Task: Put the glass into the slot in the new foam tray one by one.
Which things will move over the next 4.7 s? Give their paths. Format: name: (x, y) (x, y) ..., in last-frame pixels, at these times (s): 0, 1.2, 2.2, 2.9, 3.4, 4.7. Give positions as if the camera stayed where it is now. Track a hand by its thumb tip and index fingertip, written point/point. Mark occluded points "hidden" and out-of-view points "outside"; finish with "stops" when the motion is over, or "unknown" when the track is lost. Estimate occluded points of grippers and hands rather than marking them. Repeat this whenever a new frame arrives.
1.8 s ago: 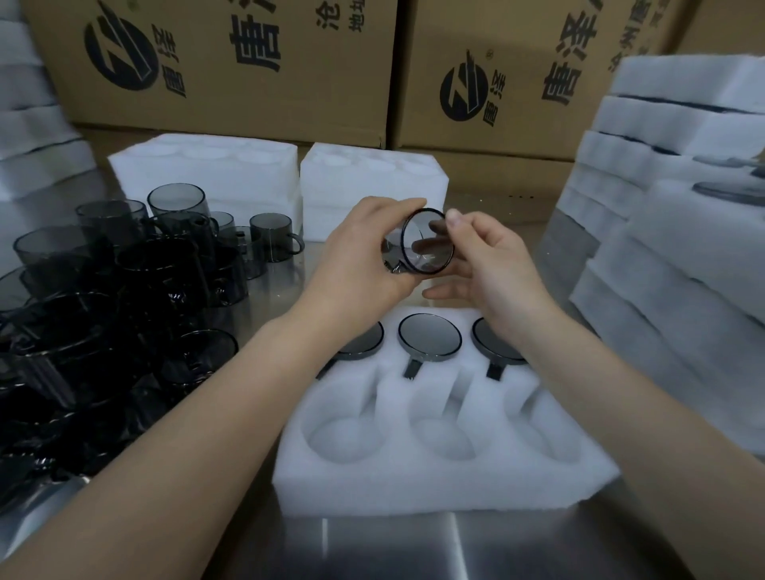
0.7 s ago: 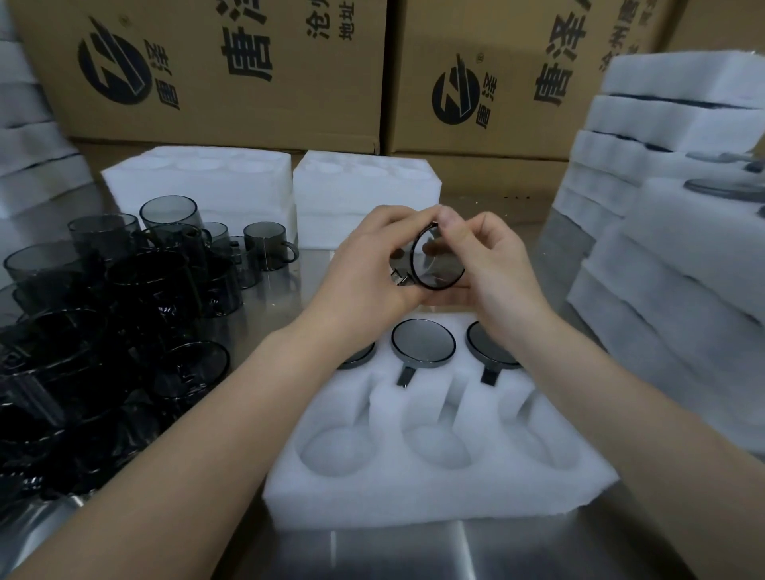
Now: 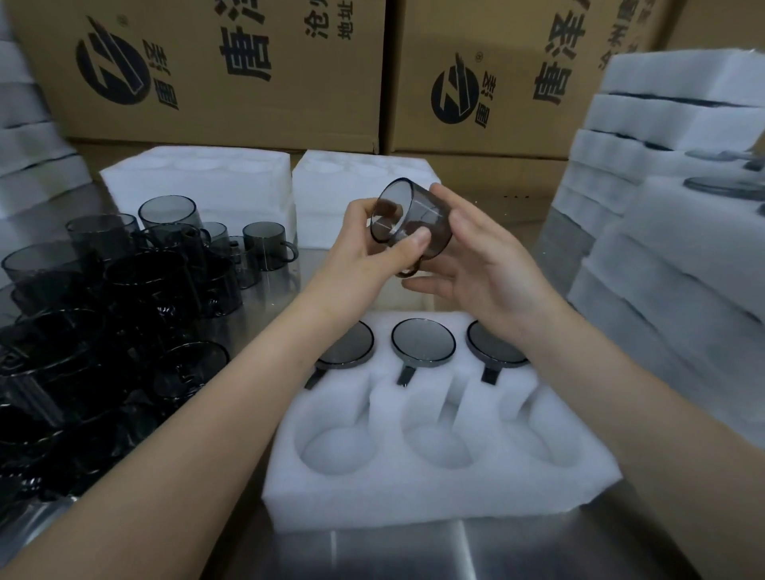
smoky glass mug: (411, 221) (405, 245) (397, 231) (393, 235) (405, 239) (436, 245)
left hand: (421, 235)/(400, 213) (425, 275)/(422, 224) (415, 231)/(403, 201) (397, 212)/(393, 222) (424, 257)/(393, 216) (451, 288)/(452, 207)
right hand: (446, 212)/(423, 192) (419, 247)/(420, 219) (430, 221)/(432, 262) (441, 223)/(434, 253) (458, 204)/(448, 245) (458, 201)/(414, 200)

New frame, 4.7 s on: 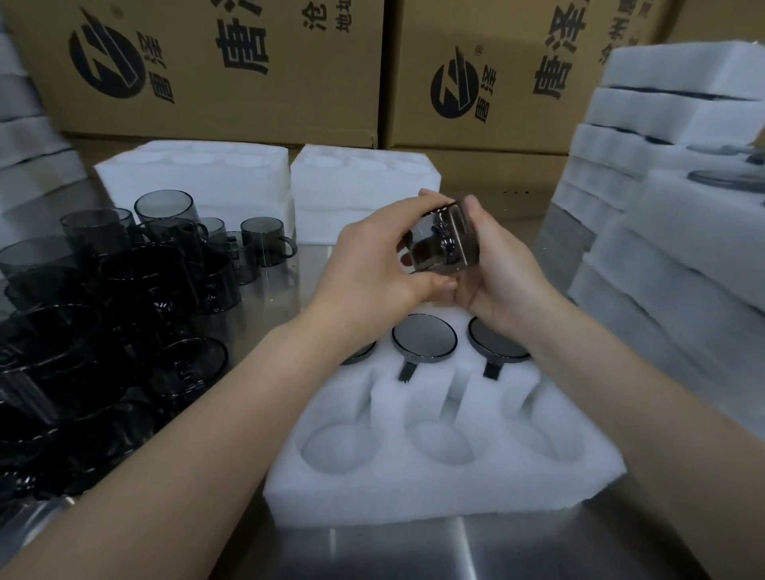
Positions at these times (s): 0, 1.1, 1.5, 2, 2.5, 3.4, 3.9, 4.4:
smoky glass mug: (438, 239) (431, 230) (436, 234) (441, 242) (437, 234) (414, 227) (445, 216) (407, 239)
white six-slot foam tray: (438, 417) (438, 417) (438, 417) (438, 417) (438, 417) (438, 417) (442, 411) (443, 367)
left hand: (452, 282)/(453, 201) (443, 271)/(435, 196) (463, 270)/(440, 187) (445, 284)/(465, 197) (456, 269)/(434, 179) (408, 210)/(406, 171) (409, 396)/(399, 297) (367, 361)/(386, 284)
right hand: (459, 195)/(415, 193) (459, 194)/(413, 215) (450, 194)/(402, 219) (445, 197)/(400, 207) (445, 205)/(420, 206) (419, 226)/(398, 210) (457, 197)/(452, 204) (412, 191)/(410, 218)

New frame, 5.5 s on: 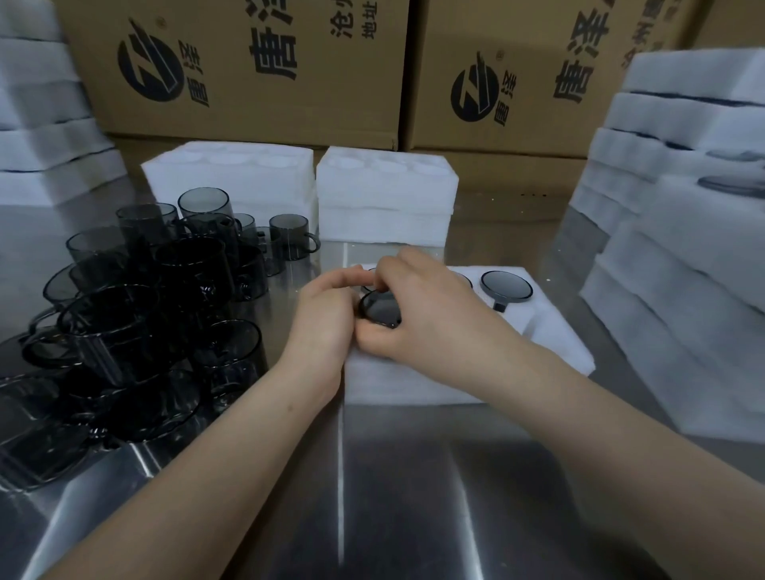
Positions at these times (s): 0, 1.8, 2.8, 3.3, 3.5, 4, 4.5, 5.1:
smoky glass mug: (381, 311) (366, 342) stops
smoky glass mug: (232, 354) (293, 252) (419, 229) (420, 247) (422, 248) (411, 223) (424, 242) (414, 220)
left hand: (353, 308)/(382, 278) (408, 305)/(413, 277) (447, 258)/(427, 204) (432, 286)/(432, 225) (431, 290)/(434, 224) (426, 254)/(420, 205) (440, 286)/(436, 221) (427, 214)/(423, 204)
right hand: (348, 318)/(377, 297) (311, 244)/(315, 249) (424, 230)/(432, 212) (419, 218)/(440, 231) (439, 205)/(451, 234) (436, 238)/(424, 207) (419, 218)/(445, 226) (450, 204)/(436, 219)

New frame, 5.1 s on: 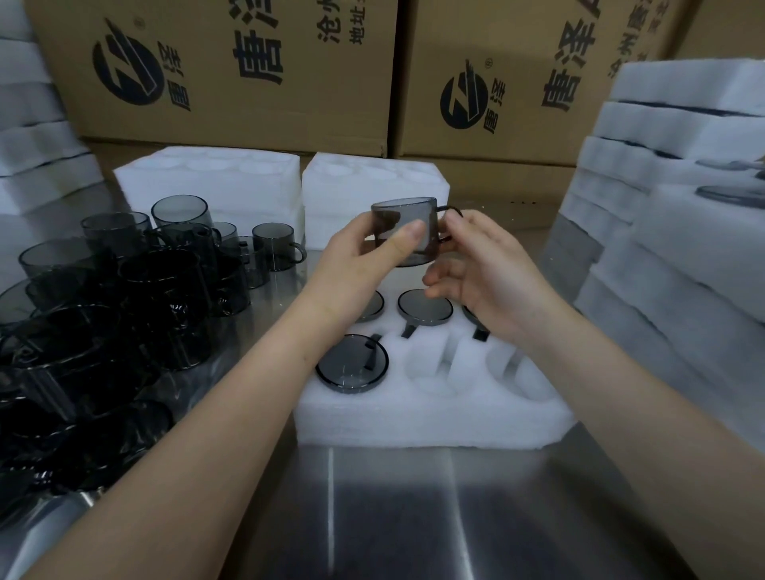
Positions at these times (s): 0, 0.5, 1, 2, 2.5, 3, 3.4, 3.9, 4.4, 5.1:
smoky glass mug: (405, 231) (403, 235) (398, 231) (418, 236) (428, 236) (427, 244) (438, 243) stops
left hand: (419, 224)/(414, 214) (415, 243)/(401, 204) (388, 206)/(407, 228) (433, 243)/(406, 199) (445, 276)/(423, 231) (446, 281)/(437, 202) (447, 289)/(436, 211) (450, 283)/(437, 195) (426, 276)/(459, 196) (465, 282)/(439, 212)
right hand: (442, 214)/(428, 230) (436, 221)/(445, 262) (438, 220)/(419, 239) (432, 219)/(419, 201) (459, 207)/(428, 202) (445, 206)/(410, 226) (455, 205)/(415, 215) (448, 205)/(407, 221) (448, 201)/(393, 226) (456, 196)/(411, 208)

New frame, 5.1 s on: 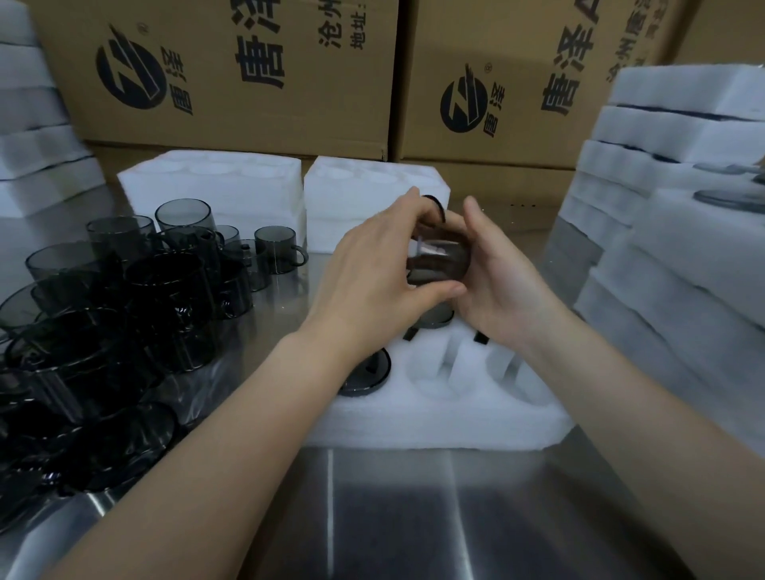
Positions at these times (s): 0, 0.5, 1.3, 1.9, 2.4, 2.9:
smoky glass mug: (436, 251) (425, 250) (423, 243) (424, 261) (463, 295) (440, 346)
left hand: (466, 285)/(440, 216) (452, 297)/(429, 231) (451, 275)/(428, 223) (438, 299)/(429, 215) (420, 326)/(402, 277) (407, 322)/(389, 278)
right hand: (457, 201)/(412, 212) (421, 227)/(428, 249) (432, 236)/(420, 240) (430, 222)/(430, 228) (466, 301)/(424, 251) (473, 356)/(402, 312)

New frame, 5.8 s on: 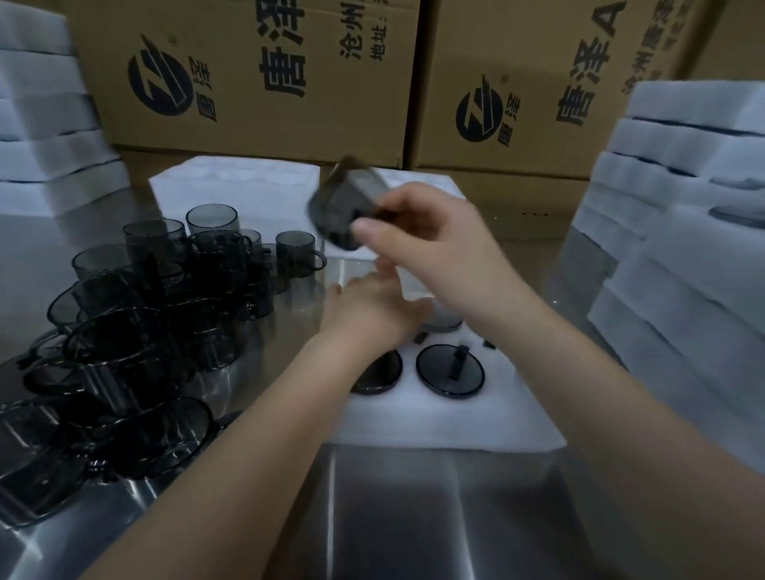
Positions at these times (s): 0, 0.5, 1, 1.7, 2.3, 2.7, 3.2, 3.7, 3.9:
smoky glass mug: (349, 206) (425, 254) (432, 263) (439, 278) (444, 270) (443, 232) (442, 270) (434, 254) (440, 266)
right hand: (346, 228)/(357, 226) (433, 257)/(426, 267) (416, 266)/(446, 250) (453, 254)/(458, 265) (438, 242)/(474, 253) (476, 222)/(440, 236) (444, 246)/(455, 246) (464, 254)/(440, 232) (455, 249)/(453, 249)

